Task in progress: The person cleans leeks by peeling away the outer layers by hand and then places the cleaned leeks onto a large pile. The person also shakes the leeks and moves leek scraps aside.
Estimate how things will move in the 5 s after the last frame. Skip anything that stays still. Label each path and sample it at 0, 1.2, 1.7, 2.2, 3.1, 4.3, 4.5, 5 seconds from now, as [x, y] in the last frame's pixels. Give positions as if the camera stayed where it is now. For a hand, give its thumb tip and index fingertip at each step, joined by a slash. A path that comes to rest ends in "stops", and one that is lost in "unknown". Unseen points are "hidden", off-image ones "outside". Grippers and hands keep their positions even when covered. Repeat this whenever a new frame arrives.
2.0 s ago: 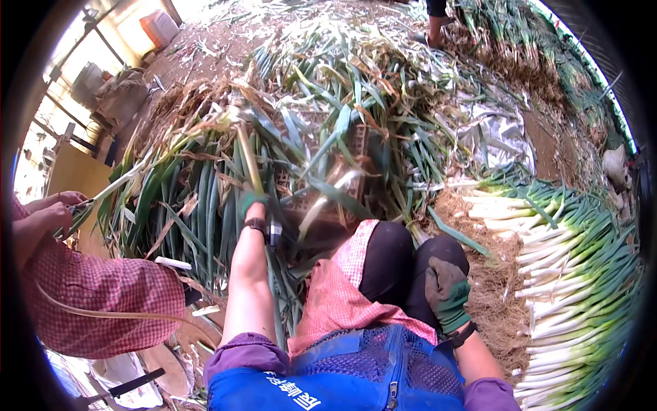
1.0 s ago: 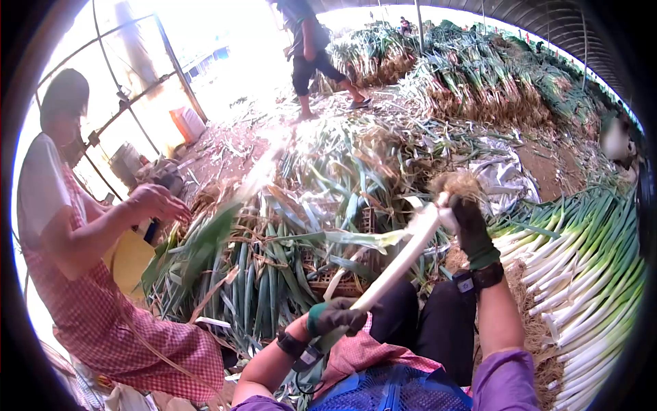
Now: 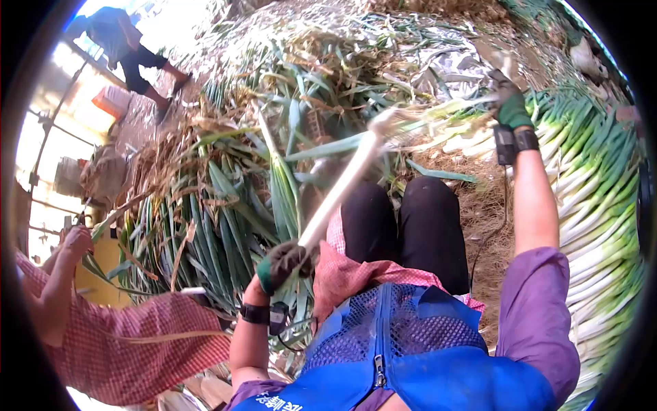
leek with long white stalk: [319, 219] [269, 193] [280, 204] [306, 195] [301, 219] [287, 219] [233, 204] [146, 204]
leek with roots and green leaves: [279, 170] [282, 172] [321, 203] [320, 207] [311, 225] [296, 220] [239, 203] [152, 208]
long outer leek leaf: [406, 121] [377, 161] hidden hidden hidden hidden hidden hidden
pale green leek peel: hidden hidden hidden [381, 151] [433, 136] [432, 154] hidden hidden
left hand: [300, 244]/[313, 245] [280, 204]/[280, 202] [290, 224]/[294, 215] [315, 209]/[321, 210] [303, 235]/[310, 236] [299, 235]/[299, 229] [247, 203]/[250, 198] [107, 195]/[134, 178]
right hand: [489, 78]/[480, 76] [429, 135]/[420, 120] [325, 143]/[323, 135] [395, 88]/[381, 93] [482, 55]/[467, 57] [462, 120]/[465, 129] [466, 211]/[469, 209] [317, 19]/outside

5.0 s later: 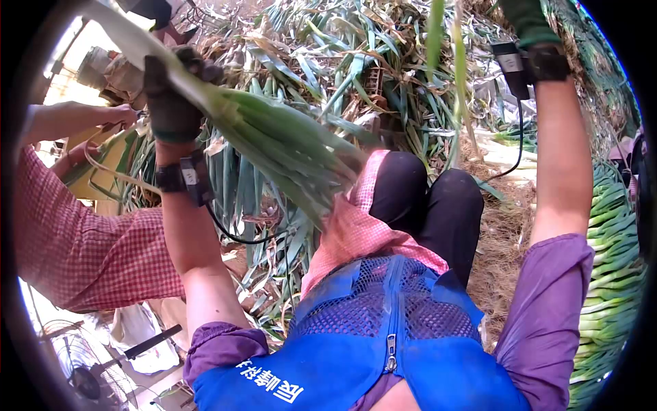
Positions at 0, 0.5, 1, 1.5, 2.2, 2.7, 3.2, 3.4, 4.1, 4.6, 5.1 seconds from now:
leek with long white stalk: [190, 87] [217, 57] [261, 44] [296, 51] [548, 186] hidden hidden hidden [578, 393] stops
leek with roots and green leaves: [200, 90] [237, 45] [275, 31] [313, 57] [557, 205] hidden hidden hidden [560, 394] stops
left hand: [147, 64]/[188, 54] outside outside [375, 18]/[366, 4] [501, 223]/[506, 196] [532, 154]/[543, 127] [480, 170]/[483, 161] [457, 160]/[457, 154] [426, 156]/[427, 148] [429, 160]/[431, 153] [396, 137]/[394, 132]
right hand: outside [330, 139]/[324, 114] [347, 135]/[335, 120] [437, 142]/[437, 107] [533, 223]/[533, 195] unknown

